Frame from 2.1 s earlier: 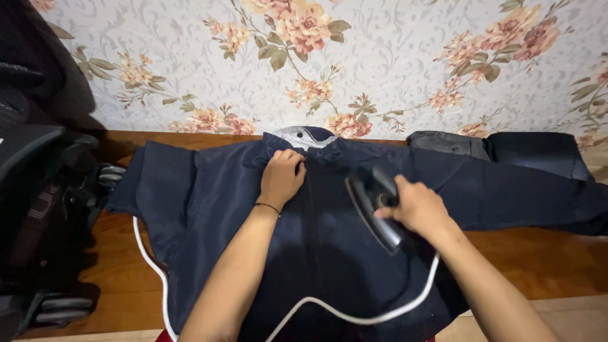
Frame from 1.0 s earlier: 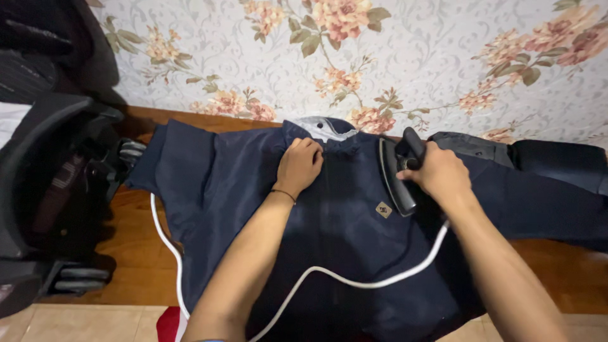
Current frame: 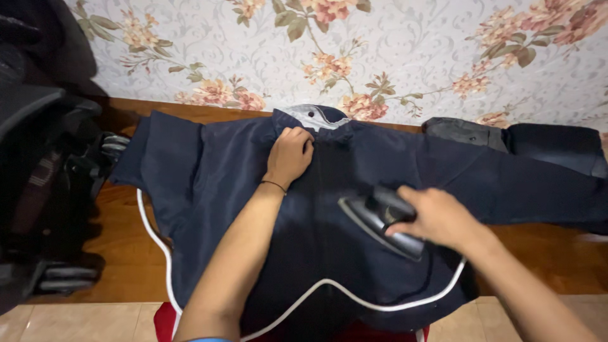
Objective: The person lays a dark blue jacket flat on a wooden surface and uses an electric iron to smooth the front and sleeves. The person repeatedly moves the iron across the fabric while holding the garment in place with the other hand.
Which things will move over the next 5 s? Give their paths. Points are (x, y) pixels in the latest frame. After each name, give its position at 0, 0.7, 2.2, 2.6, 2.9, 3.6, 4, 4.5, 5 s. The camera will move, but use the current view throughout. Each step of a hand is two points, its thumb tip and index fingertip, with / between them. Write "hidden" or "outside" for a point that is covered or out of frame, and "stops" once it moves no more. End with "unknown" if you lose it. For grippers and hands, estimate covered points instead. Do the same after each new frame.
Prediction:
black electric iron with white cord: (385, 220) (407, 270) (376, 198) (370, 203) (361, 216) (366, 213) stops
left hand: (309, 142)/(311, 141) (308, 143)/(310, 141) (299, 124)/(300, 126) (299, 124)/(300, 127) (300, 125)/(299, 127) (298, 125)/(299, 128) (301, 128)/(305, 128) (301, 128)/(304, 128) (328, 124)/(331, 116)
right hand: (387, 234)/(399, 200) (414, 283)/(425, 248) (375, 206)/(400, 181) (370, 210)/(391, 184) (361, 222)/(376, 195) (418, 136)/(407, 149) (412, 142)/(400, 158) (398, 142)/(388, 153) (410, 136)/(397, 149)

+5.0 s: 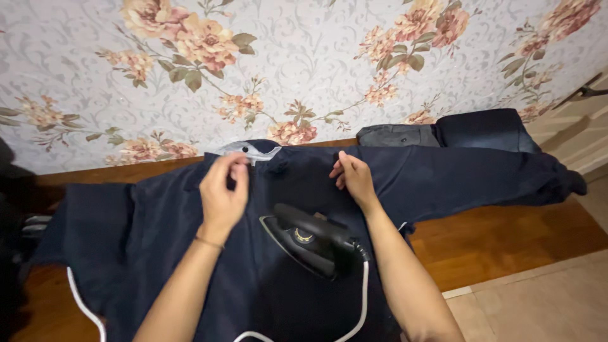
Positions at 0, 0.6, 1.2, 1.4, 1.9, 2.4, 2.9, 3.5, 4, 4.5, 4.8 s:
black electric iron with white cord: (307, 239) (305, 233) (293, 233) (286, 231) (224, 249) (196, 261) (222, 266) (219, 277) (187, 244) (190, 257) (164, 257)
left hand: (244, 165)/(244, 158) (349, 258)/(339, 223) (294, 241)/(301, 207) (280, 239)/(282, 188) (211, 262)/(217, 209) (187, 259)/(184, 225) (222, 256)/(215, 228) (226, 275)/(222, 238) (199, 225)/(181, 216) (206, 230)/(183, 218) (158, 216)/(138, 224)
right hand: (343, 153)/(337, 167) (345, 153)/(335, 171) (347, 151)/(334, 170) (347, 150)/(334, 168) (321, 170)/(325, 180) (311, 180)/(323, 180) (311, 174)/(319, 175) (313, 174)/(322, 175) (312, 176)/(320, 178) (305, 182)/(319, 178) (303, 186)/(318, 178)

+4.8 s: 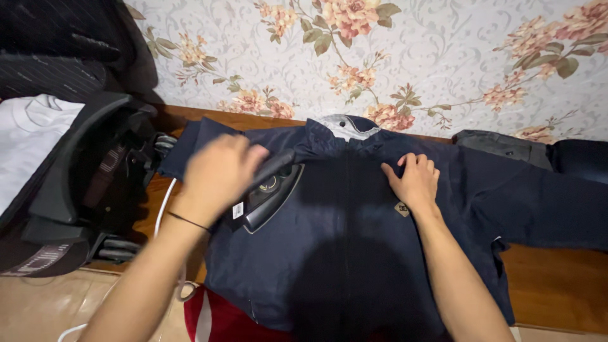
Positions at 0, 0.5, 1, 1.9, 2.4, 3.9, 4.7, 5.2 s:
black electric iron with white cord: (266, 193) (266, 193) (266, 193) (266, 193) (266, 193) (274, 185) (288, 211) (305, 239)
left hand: (259, 155)/(239, 156) (214, 201)/(195, 212) (209, 191)/(196, 192) (330, 228)/(325, 224) (330, 219)/(328, 220) (275, 176)/(255, 160) (293, 202)/(292, 175) (311, 229)/(322, 195)

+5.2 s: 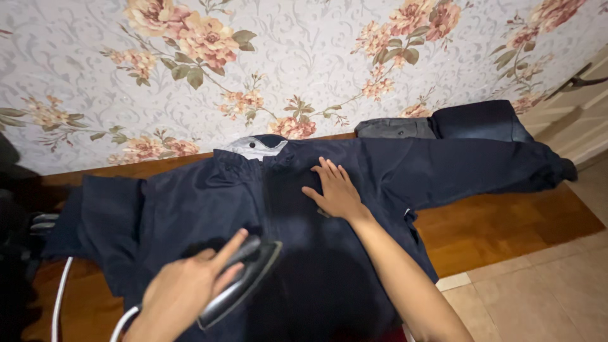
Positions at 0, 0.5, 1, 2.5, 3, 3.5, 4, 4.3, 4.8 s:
black electric iron with white cord: (236, 280) (230, 293) (245, 300) (332, 237) (320, 235) (320, 235) (311, 233) (312, 239) (317, 251)
left hand: (236, 269)/(240, 230) (244, 294)/(237, 264) (246, 305)/(244, 270) (343, 232)/(315, 191) (278, 183)/(269, 164) (276, 178)/(269, 159) (275, 173)/(270, 154) (276, 174)/(270, 157) (271, 171)/(269, 160)
right hand: (305, 190)/(316, 168) (303, 192)/(313, 169) (304, 196)/(314, 172) (366, 150)/(349, 152) (355, 151)/(343, 155) (334, 169)/(338, 176) (312, 235)/(329, 227) (309, 238)/(322, 218) (316, 261)/(323, 220)

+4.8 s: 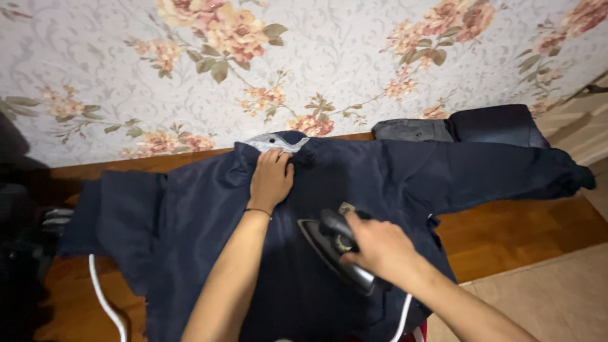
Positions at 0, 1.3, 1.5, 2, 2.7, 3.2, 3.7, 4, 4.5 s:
black electric iron with white cord: (338, 249) (364, 248) (376, 252) (383, 257) (357, 265) (346, 238) (363, 216) (354, 220) (362, 231)
right hand: (345, 260)/(351, 217) (365, 264)/(379, 232) (380, 264)/(391, 228) (387, 270)/(399, 235) (359, 278)/(366, 239) (344, 251)/(365, 221) (359, 222)/(385, 198) (356, 230)/(375, 200) (368, 243)/(382, 213)

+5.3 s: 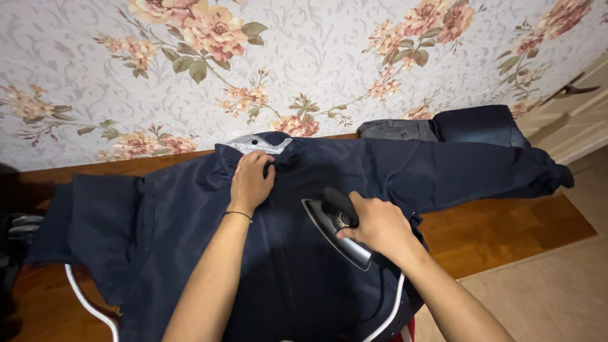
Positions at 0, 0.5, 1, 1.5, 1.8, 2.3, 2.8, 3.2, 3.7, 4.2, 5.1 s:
black electric iron with white cord: (338, 228) (338, 227) (338, 235) (334, 226) (335, 234) (333, 235) (332, 222) (331, 225) (331, 220) (332, 231) (331, 175)
right hand: (337, 235)/(355, 209) (338, 234)/(355, 208) (339, 244)/(350, 210) (338, 238)/(351, 208) (337, 243)/(345, 209) (335, 244)/(337, 204) (334, 228)/(349, 203) (334, 230)/(346, 203) (333, 228)/(349, 206) (335, 238)/(345, 206) (328, 178)/(350, 154)

